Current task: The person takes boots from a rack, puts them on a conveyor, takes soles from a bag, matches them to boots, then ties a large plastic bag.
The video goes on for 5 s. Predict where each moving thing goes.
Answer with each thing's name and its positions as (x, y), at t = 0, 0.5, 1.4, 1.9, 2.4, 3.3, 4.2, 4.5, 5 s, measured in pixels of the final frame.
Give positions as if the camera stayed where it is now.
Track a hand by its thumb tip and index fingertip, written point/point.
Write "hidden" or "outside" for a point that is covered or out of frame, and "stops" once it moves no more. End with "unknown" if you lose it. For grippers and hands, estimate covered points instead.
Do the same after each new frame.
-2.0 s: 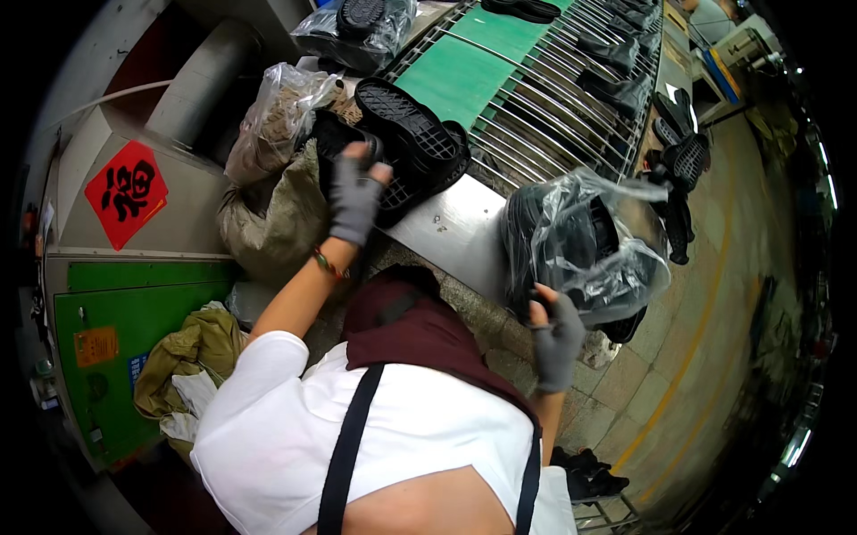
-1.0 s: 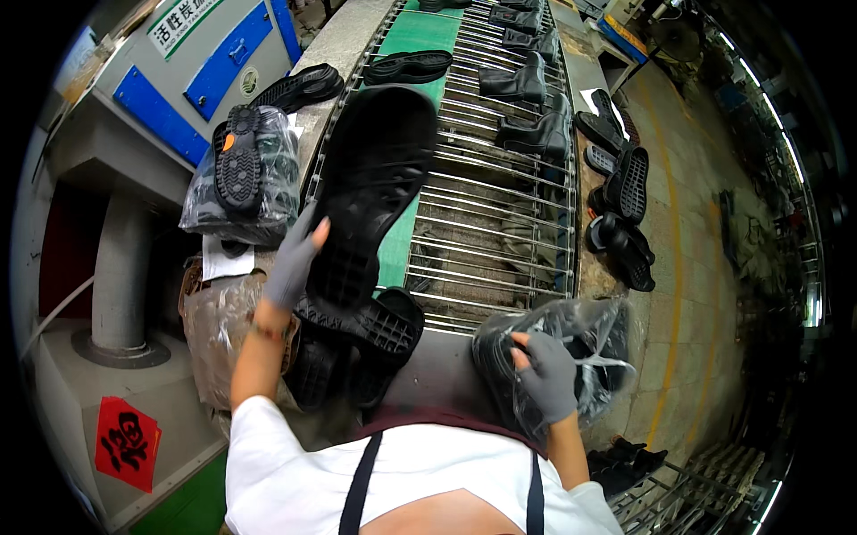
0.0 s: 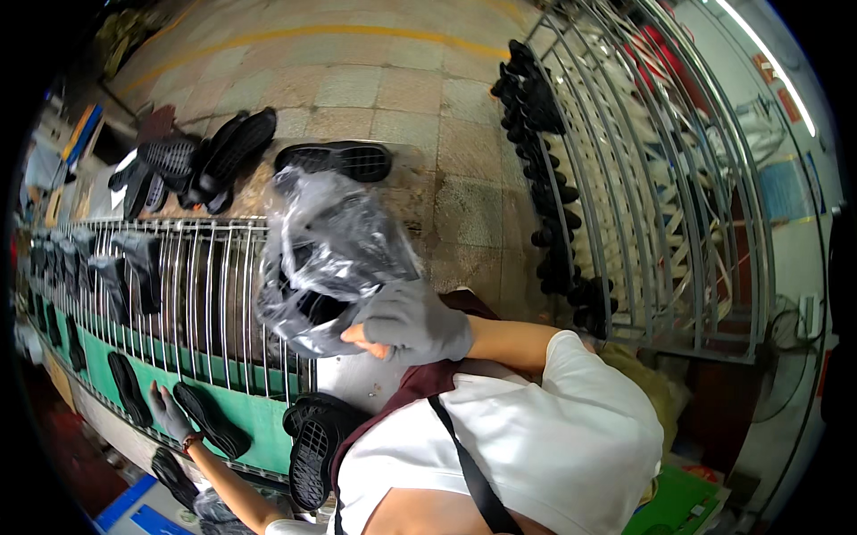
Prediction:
black leather boot: hidden hidden (514, 55) (514, 55) (513, 69) (479, 88) (575, 335) (481, 497) (260, 530)
black leather boot: hidden hidden (527, 64) (527, 64) (528, 82) (509, 87) (583, 249) (451, 436) (220, 460)
black leather boot: hidden hidden hidden (537, 100) (541, 101) (539, 113) (548, 67) (535, 9) (327, 60)
black leather boot: hidden hidden hidden (548, 110) (553, 115) (554, 118) (572, 100) (559, 64) (417, 87)
left hand: (160, 389)/(153, 381) (410, 75)/(414, 51) (520, 43)/(523, 38) (531, 61)/(521, 58) (525, 75)/(521, 73) (503, 78)/(494, 81) (639, 320)/(607, 307) outside outside
right hand: (371, 344)/(361, 335) (550, 252)/(552, 246) (544, 133)/(550, 135) (537, 109)/(549, 107) (531, 102)/(534, 106) (539, 126)/(541, 132) (591, 37)/(572, 33) outside outside

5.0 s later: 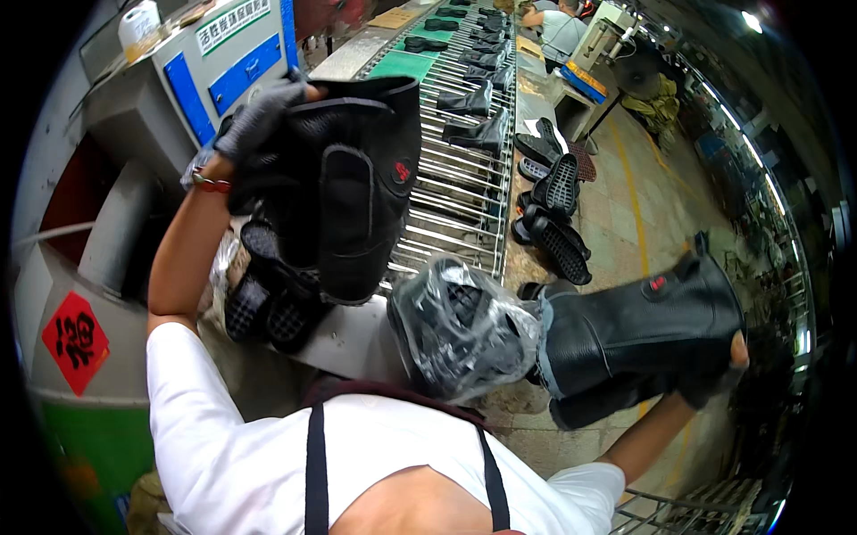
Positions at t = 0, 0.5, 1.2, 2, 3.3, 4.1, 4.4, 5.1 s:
clear plastic bag of soles: (462, 328) (462, 328) (462, 328) (462, 328) (462, 328) (462, 328) (462, 328) (443, 322)
black leather boot: (281, 181) (330, 177) (311, 187) stops
black leather boot: (368, 187) (358, 189) (346, 178) stops
black leather boot: (636, 328) (455, 138) (404, 191) (403, 193) (396, 197) (447, 194) (455, 238) (455, 227)
black leather boot: (616, 395) (476, 188) (438, 200) (449, 229) (457, 191) (446, 162) stops
left hand: (315, 87)/(323, 97) (339, 176)/(331, 178) (389, 210)/(404, 206) (405, 177)/(398, 184) (402, 215)/(390, 200) (439, 201)/(452, 194) (462, 249)/(466, 241) (434, 280)/(435, 266)
right hand: (731, 356)/(734, 336) (511, 136)/(520, 155) (451, 217)/(445, 193) (481, 223)/(472, 229) (453, 198)/(468, 217) (481, 208)/(462, 215) (478, 243)/(491, 245) (466, 283)/(474, 294)

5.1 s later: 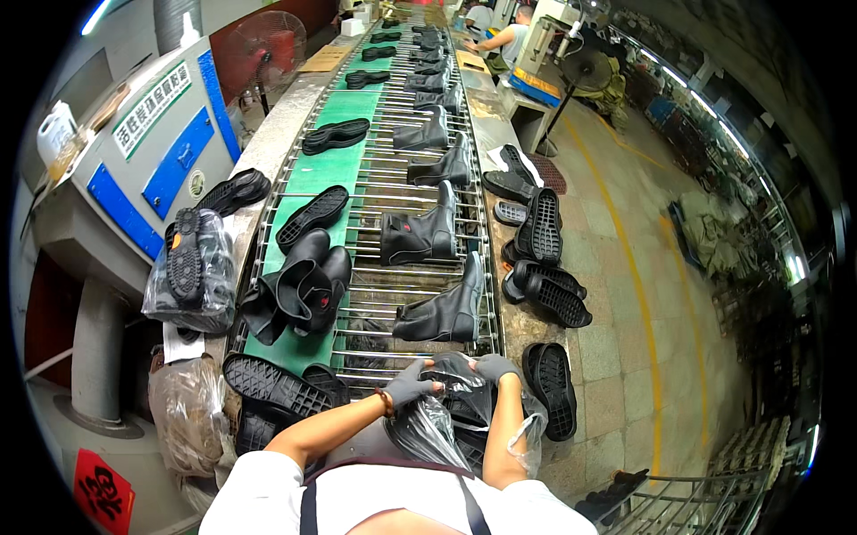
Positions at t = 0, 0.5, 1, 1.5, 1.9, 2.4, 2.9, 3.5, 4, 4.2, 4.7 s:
clear plastic bag of soles: (455, 412) (478, 453) (482, 440) (474, 455) (480, 458) (507, 454) (506, 461) (493, 470) (489, 464) (493, 496) (493, 496)
black leather boot: (279, 285) (279, 285) (274, 287) (304, 309) (309, 335) stops
black leather boot: (317, 288) (317, 288) (318, 288) (345, 298) (349, 308) stops
pair of black soles: hidden hidden hidden hidden hidden hidden hidden (489, 427) (489, 427) (490, 423) (494, 480)
left hand: (440, 386)/(435, 364) (475, 431)/(484, 410) (297, 301)/(274, 295) (325, 304)/(323, 294) (411, 367)/(409, 355) (488, 469)/(486, 455) (486, 483)/(490, 471) (392, 367)/(393, 360) (414, 373)/(416, 359) (478, 458)/(488, 442) (505, 485)/(505, 471)
right hand: (469, 364)/(478, 368) (516, 404)/(527, 408) (516, 385)/(520, 394) (515, 377)/(523, 377) (535, 443)/(545, 444) (506, 504)/(510, 503) (501, 510)/(494, 505) outside outside/(490, 520) (510, 503)/(519, 485) outside

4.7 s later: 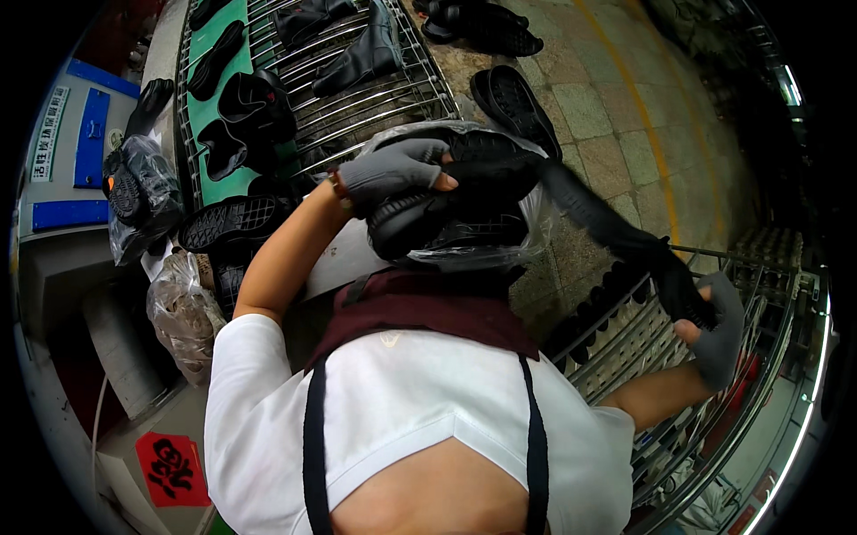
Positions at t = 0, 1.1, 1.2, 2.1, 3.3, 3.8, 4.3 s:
pair of black soles: (449, 198) (435, 196) (434, 192) (285, 244) (238, 285) stops
pair of black soles: hidden hidden hidden hidden (456, 163) (497, 171) (415, 205)
left hand: (452, 188)/(451, 176) (410, 186)/(403, 169) (409, 185)/(403, 168) (258, 282)/(258, 242) (416, 170)/(418, 149) (429, 154)/(424, 146) (391, 196)/(391, 175)
right hand: (674, 327)/(693, 300) (537, 219)/(554, 193) (544, 220)/(561, 191) (321, 264)/(307, 208) (465, 219)/(464, 201) (558, 206)/(568, 209) (595, 211)/(605, 194)

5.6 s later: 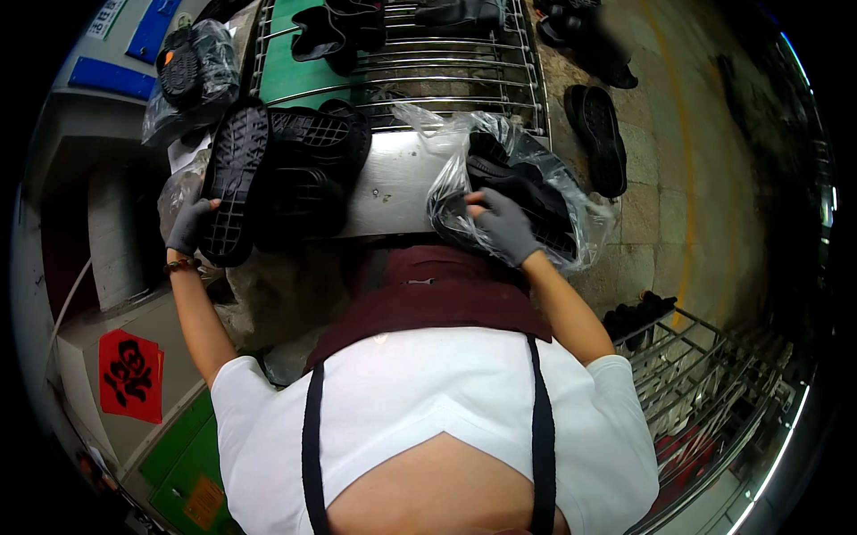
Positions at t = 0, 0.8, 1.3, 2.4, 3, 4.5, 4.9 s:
clear plastic bag of soles: (516, 194) (517, 193) (521, 197) (541, 133) (541, 133) (513, 172) (509, 180)
pair of black soles: hidden (536, 215) (616, 240) (600, 134) (483, 92) outside (289, 63)
left hand: (214, 202)/(213, 180) (502, 172)/(505, 158) (515, 197)/(520, 192) (585, 189)/(615, 164) (464, 124)/(442, 69) (213, 17)/(205, 0) (270, 64)/(269, 57)
right hand: (471, 211)/(470, 201) (541, 228)/(541, 214) (626, 259)/(638, 261) (582, 164)/(560, 147) (532, 179)/(556, 140) (560, 159)/(567, 156) (390, 1)/outside

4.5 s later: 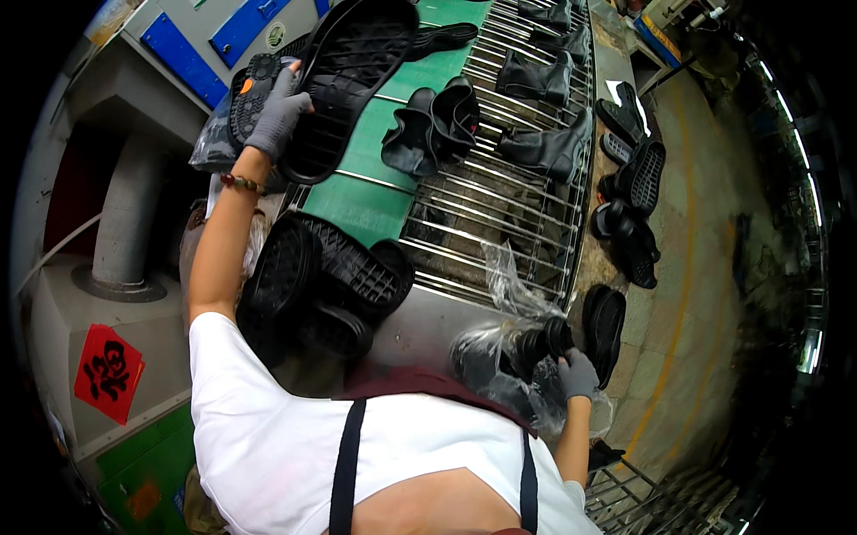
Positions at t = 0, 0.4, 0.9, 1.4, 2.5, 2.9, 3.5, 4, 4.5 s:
clear plastic bag of soles: (520, 361) (513, 359) (513, 359) (513, 359) (513, 359) (517, 370) (515, 373) (503, 382) (503, 382)
black leather boot: (410, 136) (410, 136) (410, 136) (410, 136) (422, 130) (415, 140) (429, 153) (544, 288) (525, 280)
black leather boot: (454, 116) (454, 116) (465, 122) (500, 213) (522, 207) (536, 204) (536, 204) (536, 204) (510, 202)
pair of black soles: (345, 83) (355, 145) (363, 136) stops
left hand: (307, 103)/(304, 64) (337, 141)/(339, 130) (415, 109)/(415, 89) (501, 203)/(511, 206) (428, 134)/(411, 109) (427, 137)/(401, 128) (429, 134)/(430, 131) (558, 223)/(561, 225) (498, 230)/(517, 195)
right hand: (562, 360)/(569, 356) (480, 161)/(502, 150) (486, 150)/(483, 144) (515, 255)/(507, 254) (532, 223)/(534, 227) (509, 293)/(508, 285) (506, 347)/(512, 335) (591, 311)/(564, 295) (556, 280)/(548, 282)

